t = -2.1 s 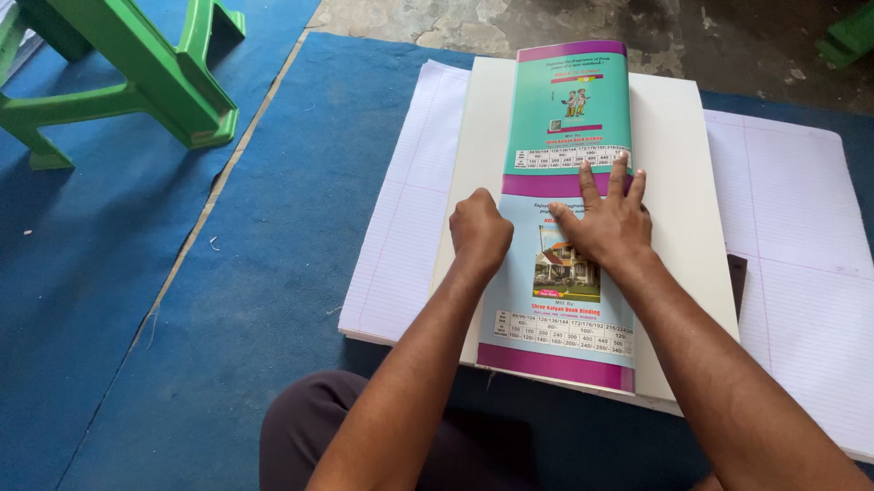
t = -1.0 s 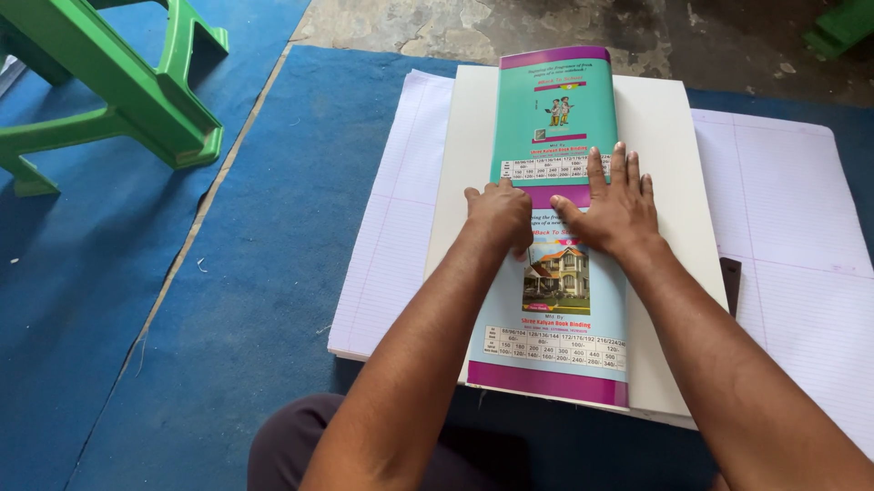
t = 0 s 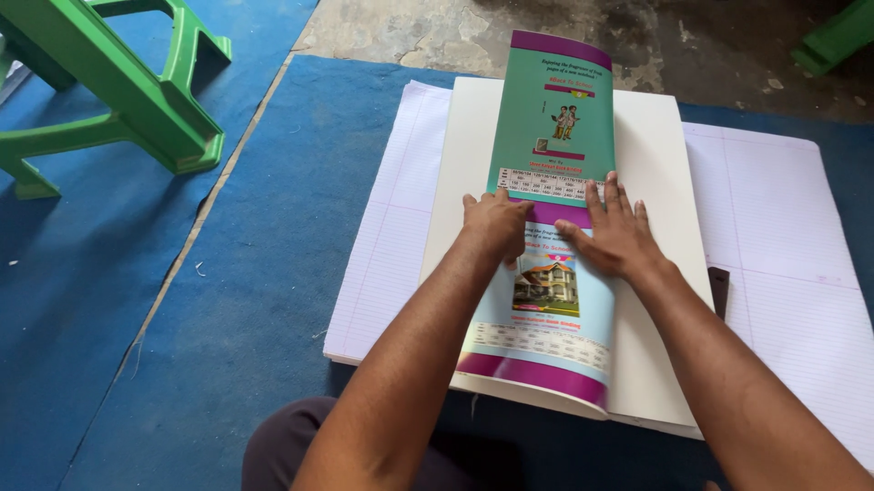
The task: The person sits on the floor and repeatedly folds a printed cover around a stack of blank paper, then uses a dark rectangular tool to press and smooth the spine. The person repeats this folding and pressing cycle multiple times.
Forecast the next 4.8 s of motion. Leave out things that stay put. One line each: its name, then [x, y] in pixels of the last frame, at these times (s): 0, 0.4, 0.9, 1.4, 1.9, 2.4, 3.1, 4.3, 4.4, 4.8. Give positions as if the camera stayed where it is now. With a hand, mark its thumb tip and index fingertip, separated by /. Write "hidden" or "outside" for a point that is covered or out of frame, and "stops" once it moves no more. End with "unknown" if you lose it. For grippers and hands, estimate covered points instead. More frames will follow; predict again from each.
teal and purple printed notebook cover: [546, 218] [546, 219] [548, 220] [551, 222] [554, 219] [553, 220] [553, 222] [554, 231] [554, 231] [555, 238]
dark rectangular pressing tool: [718, 292] [718, 292] [718, 292] [718, 292] [719, 296] [745, 252] [599, 242] [595, 152] [595, 148] [595, 124]
left hand: [510, 265]/[532, 205] [509, 265]/[530, 214] [510, 268]/[531, 217] [514, 265]/[528, 221] [514, 262]/[532, 204] [516, 264]/[538, 213] [514, 272]/[538, 215] [516, 283]/[543, 223] stops
right hand: [558, 226]/[593, 178] [549, 234]/[622, 186] [547, 229]/[627, 191] [651, 212]/[665, 203] [720, 286]/[725, 304] [738, 251]/[758, 225] [628, 263]/[592, 247] [615, 170]/[593, 167] [616, 165]/[593, 163] [601, 141]/[601, 141]

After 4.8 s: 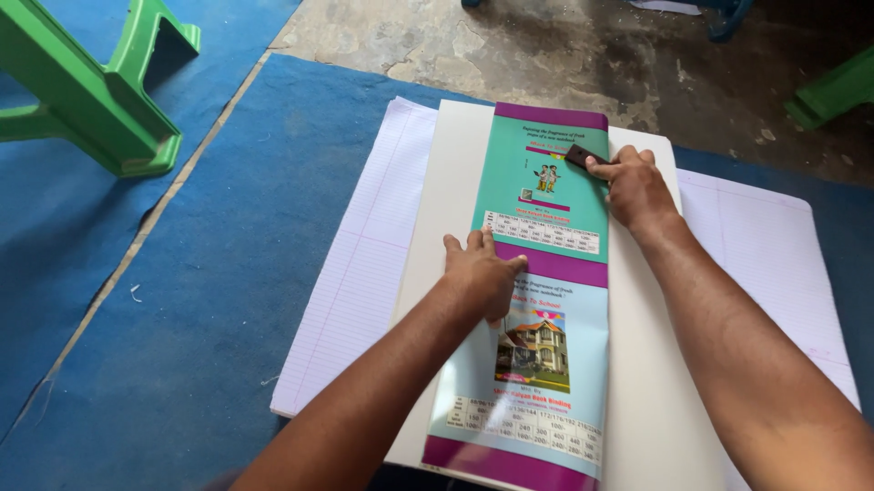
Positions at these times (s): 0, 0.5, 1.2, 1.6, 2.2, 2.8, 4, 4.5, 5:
teal and purple printed notebook cover: [538, 270] [541, 274] [540, 256] [539, 244] [535, 237] [538, 237] [538, 239] [530, 219] [530, 219]
dark rectangular pressing tool: [590, 161] [594, 131] [589, 162] [580, 193] [581, 250] [576, 294] [576, 339] [579, 299] [582, 320]
left hand: [493, 324]/[526, 259] [493, 335]/[525, 267] [502, 318]/[521, 238] [503, 301]/[521, 226] [503, 289]/[514, 211] [504, 281]/[510, 205] [506, 276]/[499, 210] [521, 253]/[495, 209] [519, 250]/[491, 208]
right hand: [591, 173]/[590, 172] [598, 143]/[596, 140] [613, 184]/[589, 154] [604, 202]/[580, 182] [612, 258]/[583, 237] [609, 306]/[587, 282] [612, 351]/[585, 326] [609, 315]/[586, 286] [606, 330]/[586, 305]

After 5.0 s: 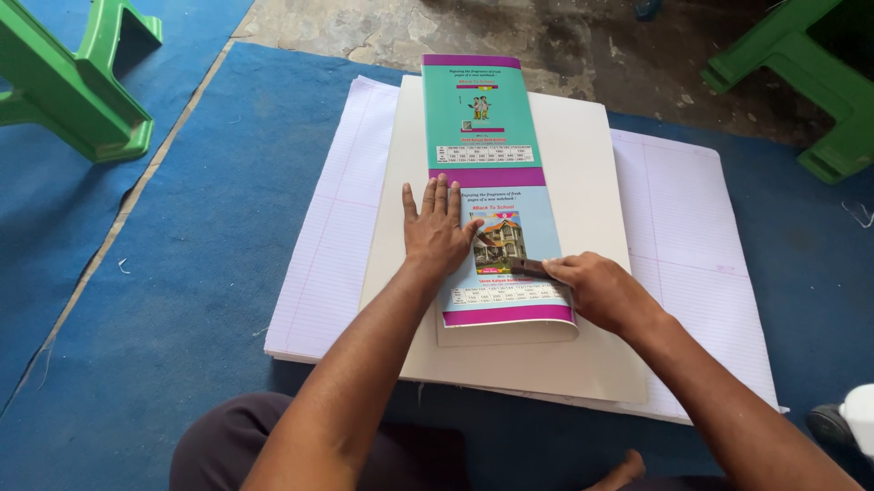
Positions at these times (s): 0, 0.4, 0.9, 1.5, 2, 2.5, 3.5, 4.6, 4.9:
teal and purple printed notebook cover: [490, 188] [489, 188] [488, 188] [488, 192] [488, 196] [488, 192] [501, 174] [385, 160] [352, 165]
dark rectangular pressing tool: [538, 269] [543, 309] [555, 348] [677, 301] [684, 318] [687, 338] stops
left hand: [482, 218]/[455, 182] [480, 216]/[454, 180] [478, 213]/[453, 176] [475, 225]/[449, 183] [483, 249]/[467, 256] [507, 285]/[476, 250] [573, 240]/[501, 219] [324, 208]/[327, 160] [287, 220]/[284, 180]
right hand: [562, 281]/[544, 261] [573, 311]/[547, 295] [570, 328]/[549, 319] [660, 307]/[665, 281] [647, 284]/[654, 272] [537, 284]/[549, 269] [578, 247]/[550, 230] [559, 263]/[549, 253] [563, 268]/[556, 255]

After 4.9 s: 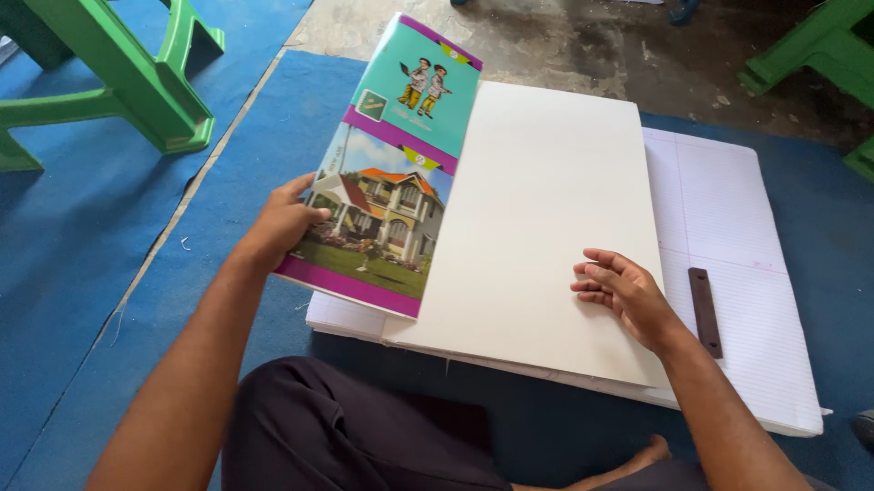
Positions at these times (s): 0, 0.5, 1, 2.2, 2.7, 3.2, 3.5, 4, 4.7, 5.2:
teal and purple printed notebook cover: [389, 161] [315, 184] [285, 201] [282, 209] stops
left hand: [327, 212]/[325, 176] [249, 242]/[253, 206] [209, 263]/[201, 223] [433, 261]/[411, 223] [435, 262]/[404, 227] [443, 266]/[414, 235] [440, 268]/[406, 237] [442, 269]/[414, 239] [541, 343]/[547, 327] [556, 333]/[546, 332]

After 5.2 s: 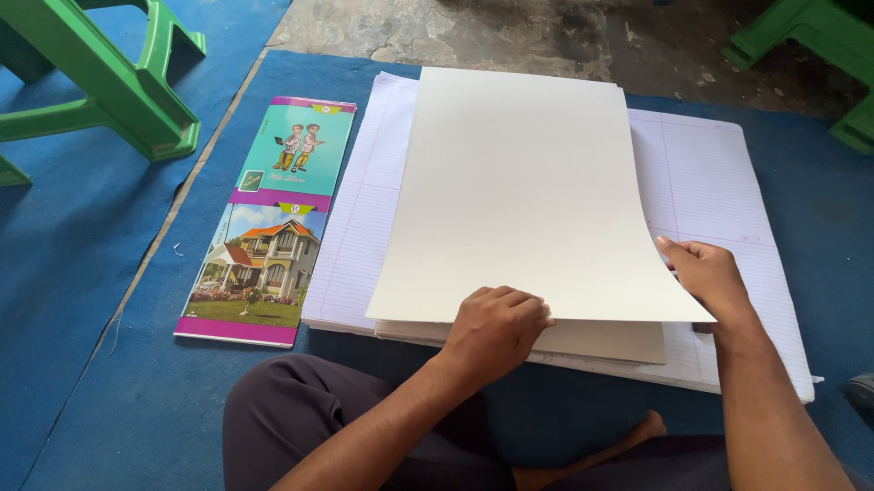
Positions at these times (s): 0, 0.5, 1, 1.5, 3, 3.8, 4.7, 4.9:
teal and purple printed notebook cover: [526, 202] [527, 206] [538, 208] [527, 209] [582, 210] [563, 199] [535, 172] [536, 177]
left hand: [551, 318]/[541, 318] [550, 311]/[522, 305] [422, 235]/[415, 230] [409, 236]/[411, 227] [466, 226]/[456, 230] [484, 212]/[486, 215] [491, 192]/[494, 206] [492, 191]/[490, 207]
right hand: [661, 245]/[662, 261] [656, 248]/[659, 240] [667, 248]/[660, 238] [646, 260]/[651, 250] [727, 181]/[714, 171] [542, 207]/[559, 169] [524, 180]/[543, 141] [525, 181]/[556, 135]

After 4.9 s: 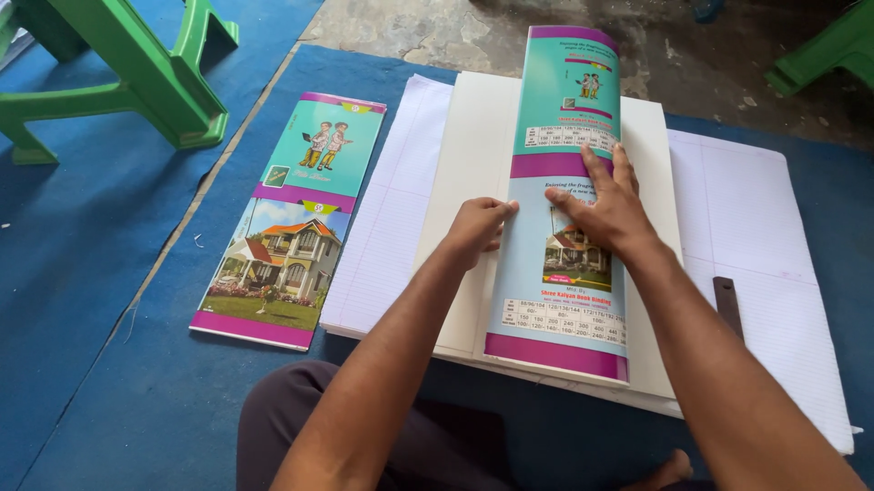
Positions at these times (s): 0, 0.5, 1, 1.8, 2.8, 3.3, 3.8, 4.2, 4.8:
teal and purple printed notebook cover: [563, 191] [565, 195] [562, 202] [560, 207] [558, 212] [557, 212] [554, 216] stops
left hand: [516, 202]/[513, 217] [519, 208]/[502, 225] [513, 217]/[487, 216] [502, 225]/[488, 215] [492, 220]/[489, 215] [524, 229]/[524, 215] [523, 243]/[529, 194] [510, 261]/[518, 211] [511, 266]/[519, 215]
right hand: [553, 194]/[588, 150] [569, 187]/[599, 150] [557, 200]/[587, 163] [553, 208]/[583, 169] [547, 215]/[577, 174] [544, 218]/[575, 177] [551, 199]/[577, 152] [549, 214]/[576, 174] [547, 217]/[572, 180]

